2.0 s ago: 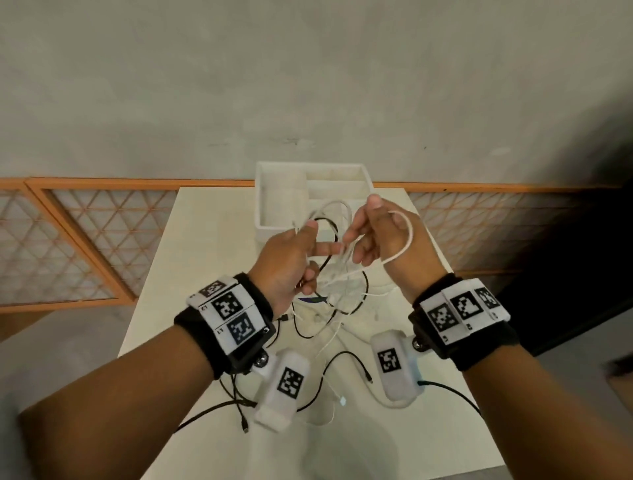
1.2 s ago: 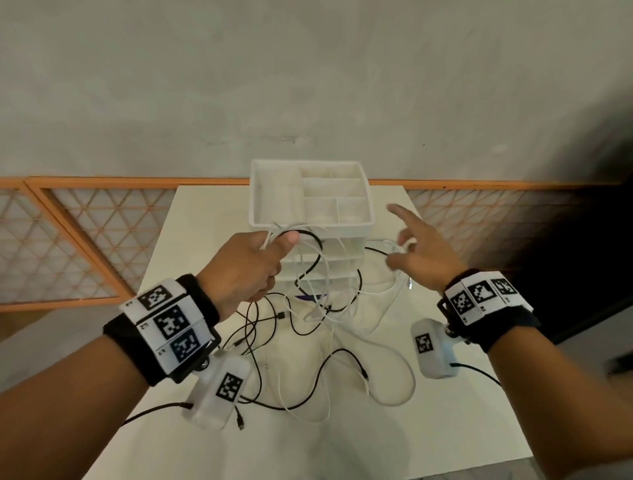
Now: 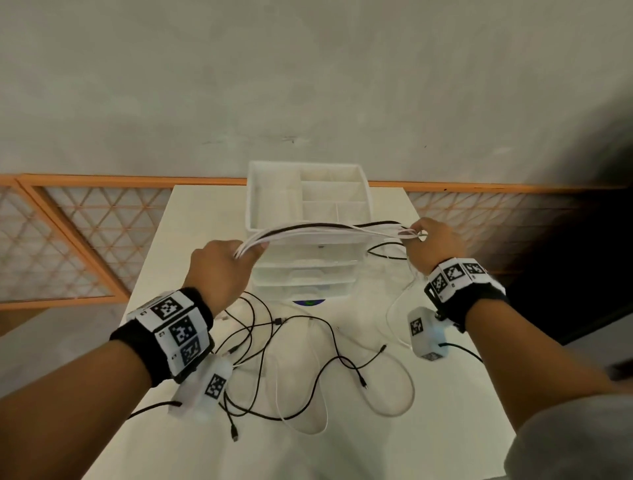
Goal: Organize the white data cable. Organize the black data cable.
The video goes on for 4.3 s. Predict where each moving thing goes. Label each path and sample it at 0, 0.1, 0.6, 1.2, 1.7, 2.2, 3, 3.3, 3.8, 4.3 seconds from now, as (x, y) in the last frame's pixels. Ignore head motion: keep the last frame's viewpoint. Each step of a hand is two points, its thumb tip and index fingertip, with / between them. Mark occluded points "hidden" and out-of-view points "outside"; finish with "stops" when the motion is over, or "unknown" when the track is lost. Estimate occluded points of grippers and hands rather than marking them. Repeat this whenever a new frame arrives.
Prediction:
bundle of black and white cables: (326, 231) (329, 229) (327, 261) (333, 282) (314, 299) (301, 301) (312, 298) (314, 296) (310, 302) (309, 287)
black data cable: (315, 318) (315, 318) (315, 318) (315, 318) (315, 318) (261, 327) (362, 213) (364, 203) (365, 223) (344, 253)
left hand: (266, 238)/(240, 272) (271, 236)/(244, 268) (285, 271)/(270, 298) (303, 318)/(266, 334) (258, 310)/(260, 332) (252, 312)/(257, 325) (256, 300)/(253, 334) (258, 292)/(248, 320) (263, 298)/(245, 326) (272, 281)/(257, 305)
right hand: (409, 234)/(407, 236) (407, 237)/(403, 236) (403, 290)/(391, 263) (378, 274)/(379, 273) (276, 363)/(269, 357) (264, 326)/(265, 325) (420, 185)/(419, 201) (432, 159)/(433, 161) (432, 179)/(427, 182) (403, 264)/(405, 233)

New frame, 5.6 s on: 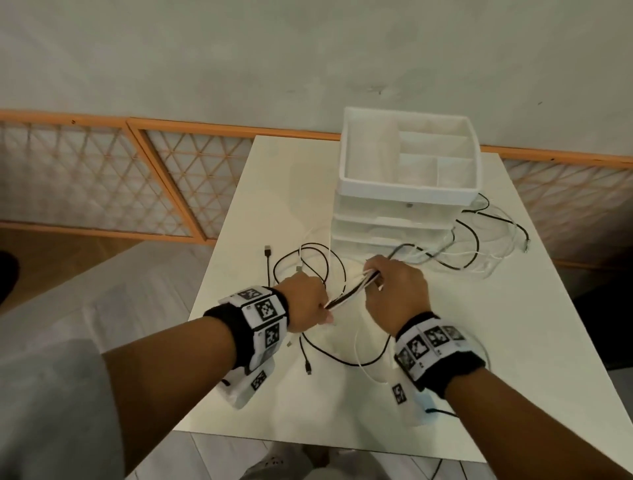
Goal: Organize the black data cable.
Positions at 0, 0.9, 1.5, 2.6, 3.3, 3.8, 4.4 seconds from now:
bundle of black and white cables: (361, 282) (366, 257) (365, 252) (411, 231) (410, 224) (404, 259) (410, 257)
black data cable: (307, 249) (327, 280) (411, 211) (442, 151) (486, 231) (494, 155) (508, 197)
left hand: (332, 312)/(311, 318) (292, 255)/(295, 274) (306, 222)/(294, 246) (357, 199)/(359, 220) (339, 173)/(336, 195) (348, 215)/(337, 241) (345, 207)/(348, 240)
right hand: (371, 283)/(363, 272) (321, 311)/(315, 306) (427, 221)/(421, 221) (462, 156)/(447, 162) (463, 249)/(463, 270) (557, 117)/(544, 132) (528, 185)/(531, 155)

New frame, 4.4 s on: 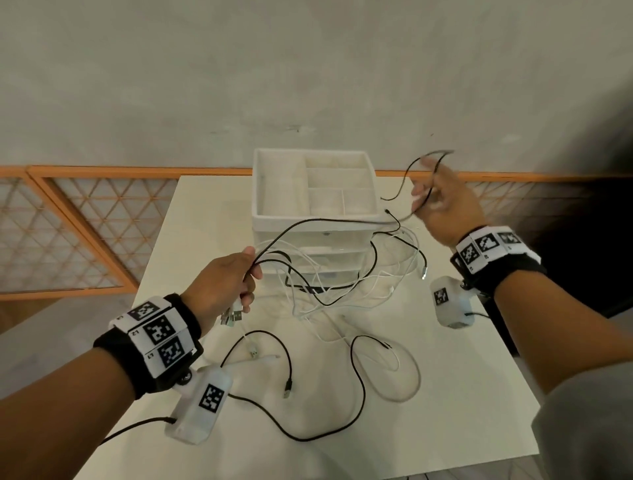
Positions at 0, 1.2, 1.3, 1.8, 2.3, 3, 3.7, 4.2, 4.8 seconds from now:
bundle of black and white cables: (321, 285) (328, 306) (327, 306) (296, 284) (306, 273) (306, 279) (323, 288) (324, 295) (320, 275)
black data cable: (305, 439) (305, 439) (280, 437) (266, 382) (259, 411) (289, 389) (395, 236) (376, 191) (332, 242)
left hand: (254, 244)/(261, 277) (263, 312)/(251, 332) (268, 315)/(255, 333) (253, 289)/(247, 304) (285, 272)/(290, 291) (303, 286)/(296, 307) (263, 241)/(252, 269) (268, 273)/(268, 291) (261, 245)/(268, 268)
right hand: (414, 207)/(411, 183) (280, 366)/(291, 350) (283, 372)/(292, 350) (326, 315)/(322, 319) (292, 326)/(303, 265) (308, 287)/(308, 291) (432, 247)/(434, 258) (446, 170)/(436, 175) (410, 274)/(394, 249)

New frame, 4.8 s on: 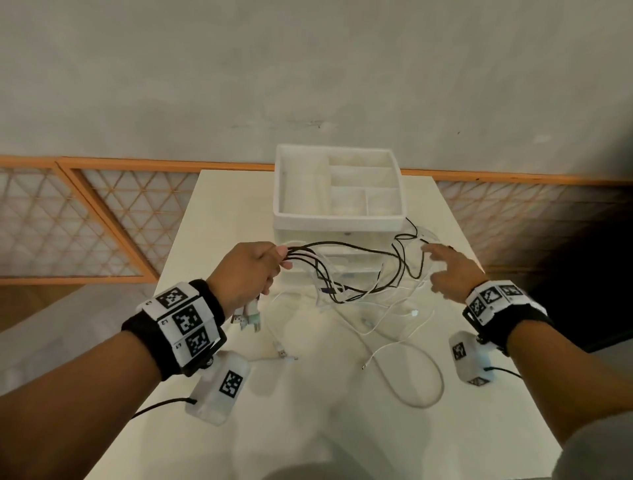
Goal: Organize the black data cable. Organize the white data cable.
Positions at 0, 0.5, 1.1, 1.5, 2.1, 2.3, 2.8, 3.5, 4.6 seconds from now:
bundle of black and white cables: (341, 277) (342, 262) (333, 290) (331, 284) (363, 285) (343, 267) (359, 262) (362, 263) (335, 279)
thin white data cable: (381, 332) (381, 332) (389, 322) (371, 321) (409, 342) (433, 350) (443, 350) (486, 234) hidden
left hand: (282, 244)/(289, 268) (301, 258)/(274, 289) (261, 285)/(260, 303) (262, 277)/(264, 286) (312, 270)/(308, 284) (313, 267)/(310, 275) (341, 250)/(330, 276) (291, 203)/(276, 228) (321, 256)/(300, 288)
right hand: (433, 279)/(417, 252) (369, 265)/(372, 264) (275, 339)/(281, 328) (295, 330)/(305, 316) (299, 325)/(294, 322) (327, 299)/(323, 287) (319, 279)/(323, 282) (467, 233)/(464, 255) (316, 308)/(320, 299)

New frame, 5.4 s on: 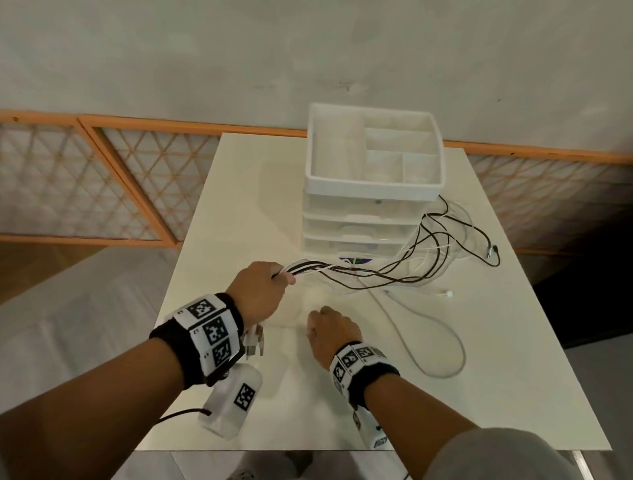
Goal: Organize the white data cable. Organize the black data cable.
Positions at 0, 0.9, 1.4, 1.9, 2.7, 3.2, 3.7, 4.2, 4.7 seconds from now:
bundle of black and white cables: (376, 273) (398, 258) (395, 221) (385, 236) (386, 237) (387, 272) (387, 291) (344, 298) (360, 212)
thick white data cable: (415, 361) (486, 335) (415, 291) (541, 173) (533, 169) hidden hidden hidden hidden
left hand: (285, 271)/(294, 286) (324, 236)/(325, 245) (343, 173)/(323, 181) (327, 169)/(302, 196) (317, 170)/(326, 201) (376, 235)/(345, 261) (343, 282)/(325, 301) (301, 244)/(280, 278) (261, 164)/(247, 203)
right hand: (308, 330)/(311, 320) (317, 294)/(319, 275) (388, 307)/(398, 319) (524, 154)/(512, 166) (463, 243)/(444, 222) (365, 298)/(377, 309) (394, 306)/(396, 272) (361, 329)/(377, 332) (445, 231)/(449, 228)

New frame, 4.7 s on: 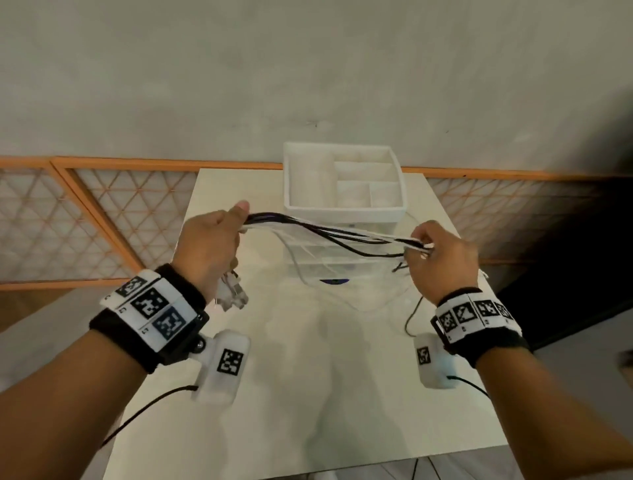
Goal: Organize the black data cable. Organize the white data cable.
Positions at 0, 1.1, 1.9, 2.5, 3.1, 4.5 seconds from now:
bundle of black and white cables: (336, 236) (376, 218) (376, 248) (332, 227) (362, 229) (354, 275)
left hand: (247, 200)/(236, 235) (277, 179)/(254, 214) (286, 222)/(263, 252) (200, 129)/(205, 178) (238, 182)/(236, 212) (265, 251)/(250, 270)
right hand: (411, 248)/(414, 245) (482, 167)/(466, 156) (462, 168)/(442, 159) (418, 273)/(420, 279) (462, 182)/(464, 178) (428, 243)/(434, 185)

